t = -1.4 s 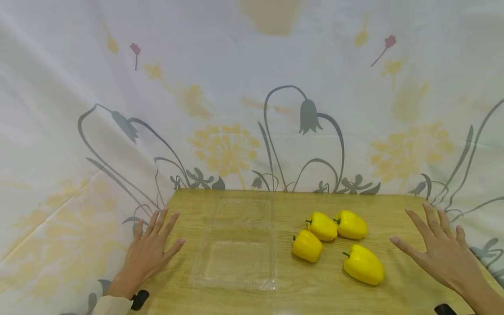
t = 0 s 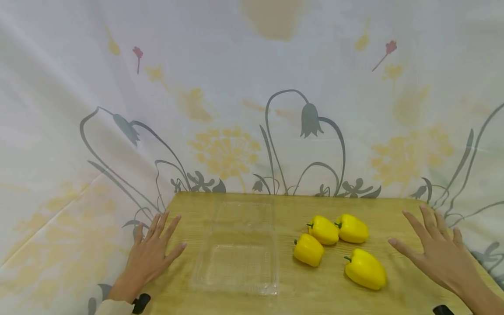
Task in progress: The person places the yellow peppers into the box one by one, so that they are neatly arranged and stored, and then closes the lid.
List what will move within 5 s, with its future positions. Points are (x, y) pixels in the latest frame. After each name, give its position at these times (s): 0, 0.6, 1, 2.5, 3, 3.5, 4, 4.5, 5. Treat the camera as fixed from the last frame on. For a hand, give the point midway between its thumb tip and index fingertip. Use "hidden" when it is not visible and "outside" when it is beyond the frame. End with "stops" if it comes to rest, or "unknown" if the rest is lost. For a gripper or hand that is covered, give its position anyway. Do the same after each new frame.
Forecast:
left hand: (187, 228) (187, 230) (187, 230) (188, 232) (190, 232) (200, 237) (204, 242) (204, 246) (202, 250)
right hand: (398, 223) (394, 223) (394, 223) (393, 225) (392, 225) (388, 233) (382, 236) (379, 242) (371, 247)

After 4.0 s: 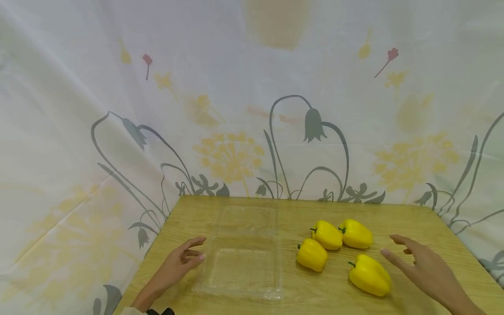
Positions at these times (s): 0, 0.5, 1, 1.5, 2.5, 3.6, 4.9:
yellow bell pepper: (370, 276) (370, 276) (370, 276) (370, 276) (369, 274) (365, 260) (342, 245)
left hand: (208, 245) (207, 249) (206, 253) (205, 255) (207, 259) stops
right hand: (387, 241) (384, 247) (375, 253) (370, 258) (363, 267) (359, 254) (337, 239)

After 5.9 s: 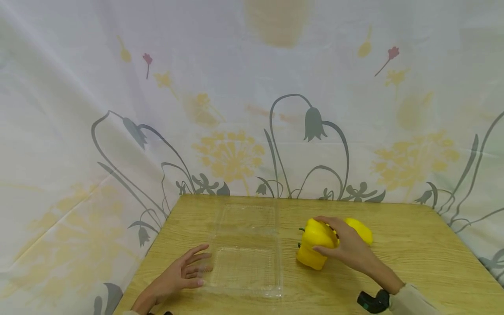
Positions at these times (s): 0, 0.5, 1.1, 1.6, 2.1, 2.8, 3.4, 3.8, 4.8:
yellow bell pepper: (320, 234) (303, 235) (286, 234) (270, 237) (260, 235) (247, 245) (238, 245) (232, 247) (227, 250)
right hand: (315, 231) (298, 230) (281, 230) (266, 233) (257, 232) (244, 241) (235, 241) (230, 244) (224, 248)

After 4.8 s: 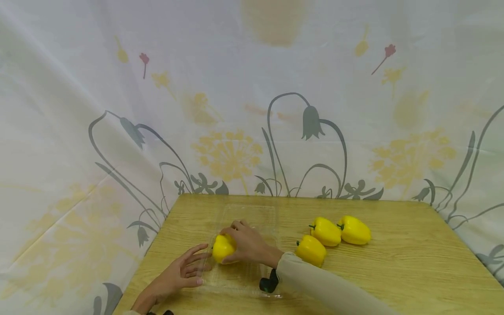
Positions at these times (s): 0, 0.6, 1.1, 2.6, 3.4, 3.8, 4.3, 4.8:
right hand: (223, 247) (224, 246) (224, 247) (293, 214) (339, 213) (350, 217) (355, 221) (351, 223)

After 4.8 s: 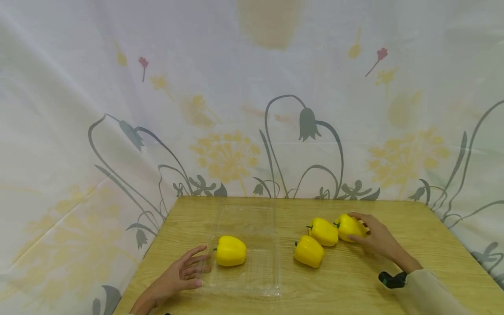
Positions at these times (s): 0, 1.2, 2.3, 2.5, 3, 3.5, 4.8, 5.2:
yellow bell pepper: (352, 228) (356, 227) (357, 220) (357, 219) (355, 216) (351, 215) (329, 217) (320, 222)
right hand: (349, 223) (353, 223) (354, 217) (354, 216) (352, 214) (348, 213) (326, 215) (317, 220)

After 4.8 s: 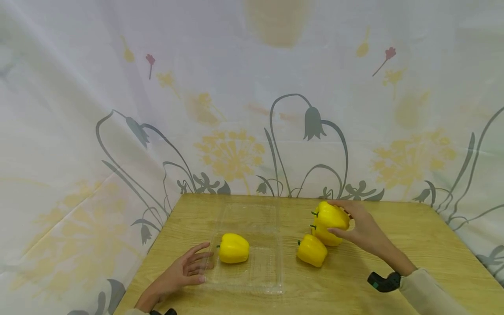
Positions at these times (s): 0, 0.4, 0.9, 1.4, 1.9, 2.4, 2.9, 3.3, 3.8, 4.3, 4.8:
yellow bell pepper: (333, 216) (324, 221) (314, 228) (301, 236) (288, 243) (274, 251) (262, 263) (252, 268) (246, 268) (240, 271) (233, 270)
right hand: (330, 214) (320, 219) (311, 225) (297, 234) (285, 242) (272, 249) (258, 260) (248, 265) (240, 265) (236, 266) (229, 267)

